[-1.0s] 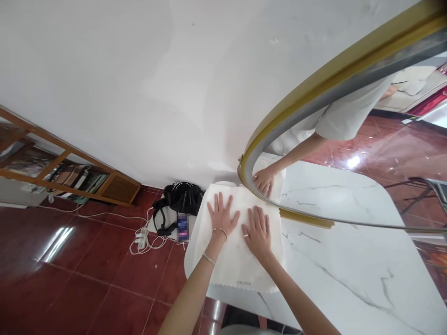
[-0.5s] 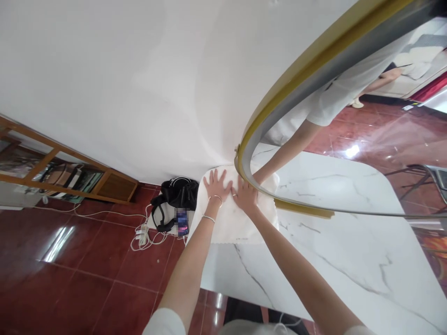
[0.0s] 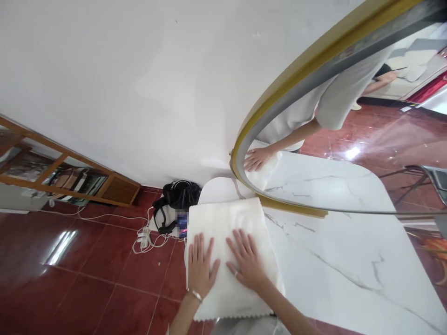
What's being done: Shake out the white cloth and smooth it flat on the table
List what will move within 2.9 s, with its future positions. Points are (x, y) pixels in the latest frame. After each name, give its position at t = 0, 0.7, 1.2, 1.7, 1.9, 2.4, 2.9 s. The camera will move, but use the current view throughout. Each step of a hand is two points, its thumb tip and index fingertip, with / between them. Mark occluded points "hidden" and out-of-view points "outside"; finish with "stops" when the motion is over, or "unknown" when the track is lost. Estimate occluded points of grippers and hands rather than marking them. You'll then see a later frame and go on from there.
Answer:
white cloth: (229, 258) (221, 233) (261, 261) (297, 265) (301, 262) (370, 270) outside
left hand: (215, 256)/(213, 238) (209, 229)/(206, 215) (249, 259)/(249, 240) (273, 207)/(271, 208) (290, 219)/(289, 216) unknown
right hand: (230, 259)/(227, 238) (220, 237)/(219, 219) (261, 265)/(257, 248) (289, 266)/(297, 253) (290, 266)/(299, 253) (308, 255)/(340, 236) outside

